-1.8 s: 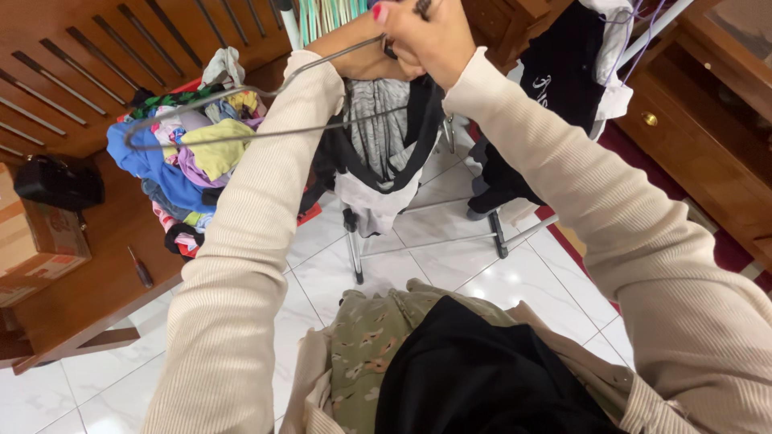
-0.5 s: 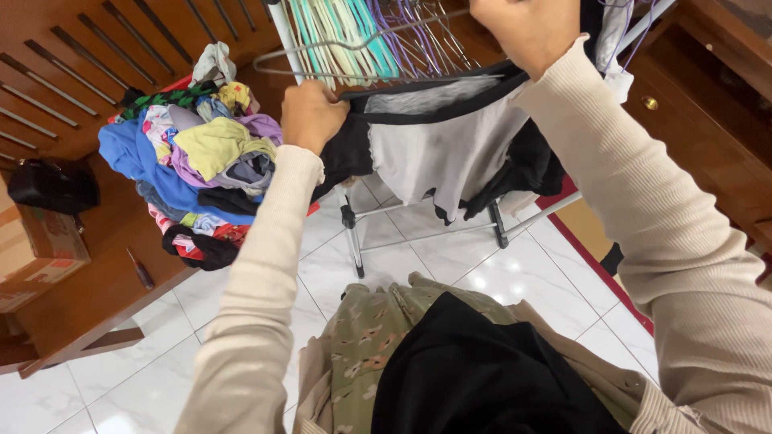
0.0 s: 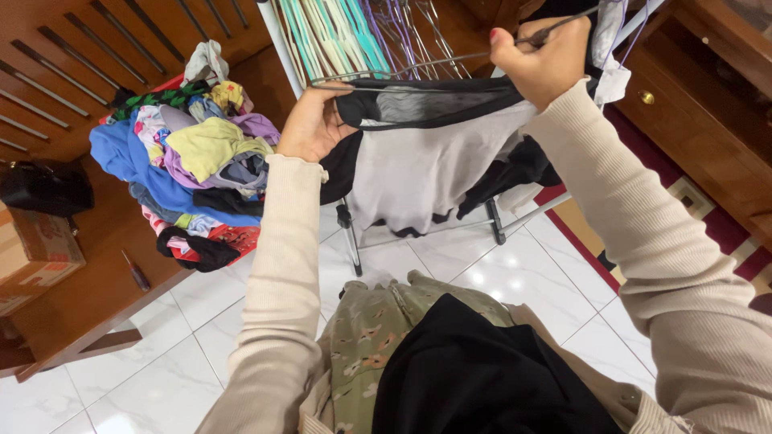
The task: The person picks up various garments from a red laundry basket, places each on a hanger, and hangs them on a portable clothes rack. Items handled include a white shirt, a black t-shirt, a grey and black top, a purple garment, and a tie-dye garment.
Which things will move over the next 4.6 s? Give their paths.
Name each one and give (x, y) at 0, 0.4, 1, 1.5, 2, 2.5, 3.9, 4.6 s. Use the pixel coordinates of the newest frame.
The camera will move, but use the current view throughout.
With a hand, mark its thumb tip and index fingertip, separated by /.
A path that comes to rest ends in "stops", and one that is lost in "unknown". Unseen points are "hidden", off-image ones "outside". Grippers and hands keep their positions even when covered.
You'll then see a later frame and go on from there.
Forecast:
grey and black long-sleeved top: (422, 157) (413, 158) (430, 156) (432, 164) (430, 161) (432, 159) (452, 182) (435, 171)
dark metal wire hanger: (482, 66) (482, 73) (496, 90) (493, 97) (492, 99) (493, 102) (475, 109) (460, 95)
left hand: (340, 85)/(349, 84) (322, 64)/(348, 81) (365, 105)/(364, 109) (369, 111)/(363, 111) (372, 110)/(366, 108) (376, 108)/(364, 104) (419, 122)/(419, 111) (399, 94)/(395, 82)
right hand: (497, 35)/(539, 67) (507, 47)/(545, 76) (513, 75)/(553, 98) (506, 86)/(543, 109) (510, 88)/(542, 112) (494, 106)/(518, 121) (492, 113)/(481, 122) (523, 141)/(526, 134)

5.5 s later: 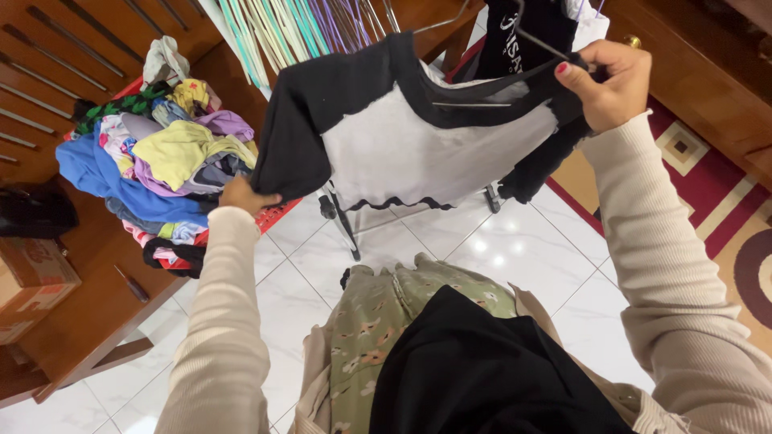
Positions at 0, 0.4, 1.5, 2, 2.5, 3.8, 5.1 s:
grey and black long-sleeved top: (422, 139) (428, 130) (515, 166) (534, 181) (548, 175) (516, 97) (507, 86)
dark metal wire hanger: (470, 66) (494, 54) (584, 104) (609, 109) (614, 103) (578, 9) (566, 12)
left hand: (278, 201)/(258, 188) (276, 205)/(270, 211) (421, 255)/(404, 246) (439, 245)/(425, 238) (449, 244)/(433, 238) (473, 191)/(467, 168) (443, 209)/(444, 201)
right hand: (559, 68)/(571, 81) (582, 69)/(591, 77) (653, 117)/(658, 133) (676, 142)/(678, 149) (690, 141)/(690, 141) (582, 49)/(580, 43) (561, 62)/(572, 51)

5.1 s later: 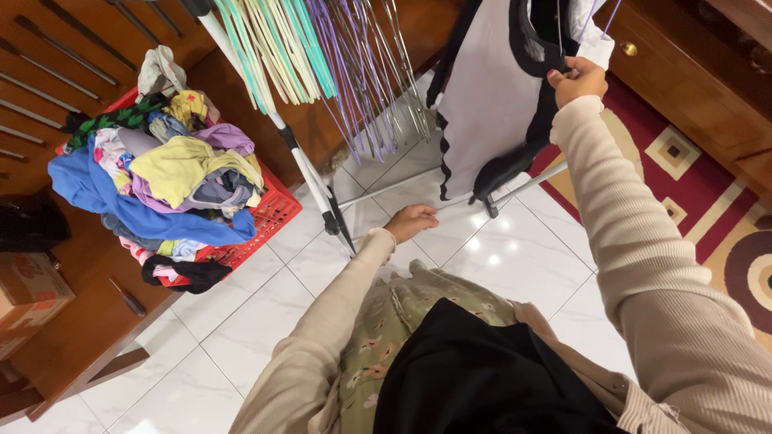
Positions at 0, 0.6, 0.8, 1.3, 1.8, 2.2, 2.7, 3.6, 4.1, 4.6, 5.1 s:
light purple leggings: (224, 139) (224, 139) (224, 139) (224, 139) (224, 139) (224, 139) (224, 139) (224, 139) (224, 139) (224, 139) (167, 199)
pale yellow garment: (181, 169) (181, 169) (181, 169) (181, 169) (181, 169) (181, 169) (181, 169) (181, 169) (118, 212) (156, 220) (157, 252)
grey-blue garment: (222, 190) (222, 190) (222, 190) (222, 190) (222, 190) (222, 190) (222, 190) (215, 202) (148, 235) (104, 222) (50, 207)
left hand: (434, 222)/(436, 213) (433, 224)/(435, 215) (432, 223)/(433, 214) (407, 209)/(409, 203) (347, 216)/(350, 235) (303, 244)/(322, 255) (284, 253)/(294, 253) (258, 214)/(231, 222) (232, 212)/(210, 228) (226, 231)/(209, 231) (182, 257)/(169, 258)
right hand: (551, 75)/(562, 63) (566, 92)/(569, 74) (562, 97)/(574, 70) (439, 170)/(438, 162) (369, 226)/(364, 226) (325, 240)/(316, 239) (301, 237)/(284, 232) (286, 195)/(275, 187) (262, 251)/(242, 234) (254, 236)/(237, 238) (260, 179)/(248, 161)

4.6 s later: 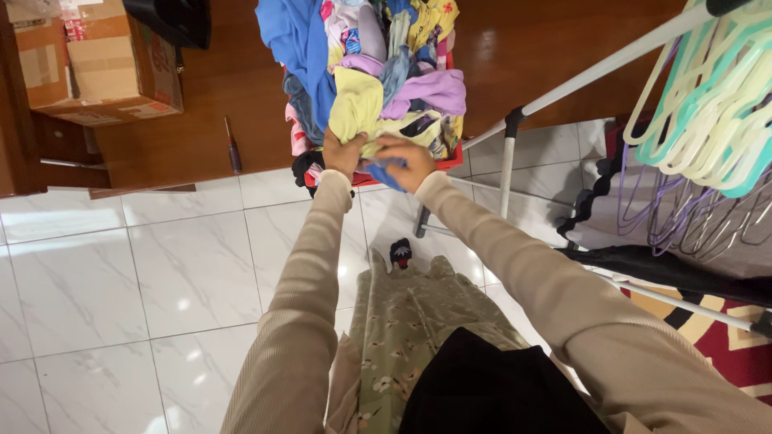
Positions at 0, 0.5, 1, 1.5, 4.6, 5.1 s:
light purple leggings: (428, 92) (374, 87) (351, 101) (353, 106) (489, 32) (430, 50)
pale yellow garment: (357, 106) (302, 108) (310, 102) (379, 161) stops
grey-blue garment: (394, 139) (398, 115) stops
left hand: (362, 133)/(345, 117) (299, 117)/(287, 107) (338, 128)/(298, 103) (379, 158)/(381, 122) unknown
right hand: (391, 168)/(377, 157) (430, 109)/(437, 84) (392, 172)/(386, 159) (432, 119)/(426, 110) (545, 38)/(531, 47) (400, 97)/(423, 58)

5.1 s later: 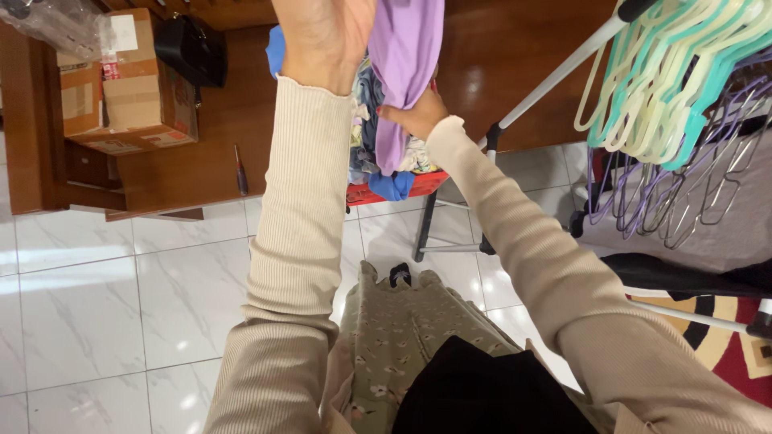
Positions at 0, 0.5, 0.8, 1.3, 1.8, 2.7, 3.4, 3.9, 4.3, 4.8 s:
light purple leggings: (404, 60) (418, 46) (414, 56) (467, 79) (515, 128) (498, 71) (484, 58) (464, 50) (432, 43) (429, 36)
right hand: (386, 105)/(403, 72) (443, 74)/(447, 67) (436, 114)/(444, 83) (493, 71)/(502, 16) (569, 70)/(549, 59) unknown

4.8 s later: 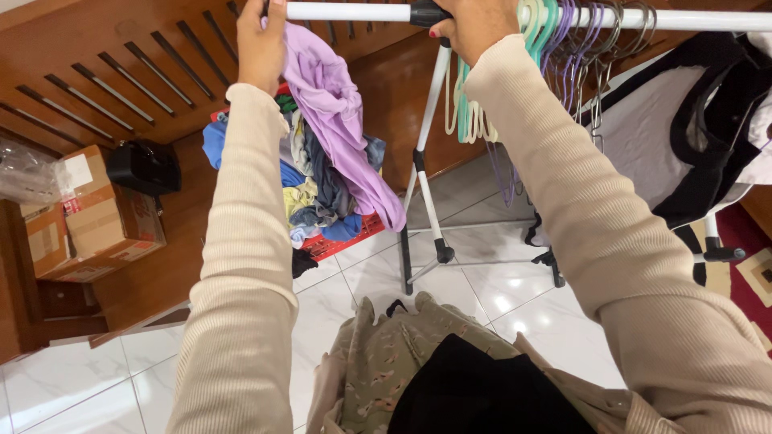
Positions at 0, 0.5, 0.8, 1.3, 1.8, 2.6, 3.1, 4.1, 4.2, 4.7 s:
light purple leggings: (335, 121) (346, 154) (357, 149) (401, 142) (403, 144) (415, 138) (412, 119) (415, 113) stops
teal plastic hanger: hidden hidden hidden (542, 69) (542, 69) (563, 79) (604, 122) (437, 44) (436, 40) (414, 46)
left hand: (281, 0)/(286, 4) (333, 86)/(319, 85) (345, 95)/(335, 86) (391, 72)/(383, 66) (403, 80)/(396, 73) (418, 67)/(413, 59) (411, 35)/(405, 25) (380, 23)/(381, 24) (375, 29)/(376, 28) (339, 50)/(337, 44)
right hand: (432, 27)/(438, 8) (500, 11)/(512, 6) (464, 63)/(480, 64) (468, 65)/(487, 52) (551, 41)/(560, 41) (559, 57)/(560, 73) (631, 129)/(630, 134) (462, 67)/(468, 65) (469, 59)/(478, 58) (511, 62)/(506, 50)

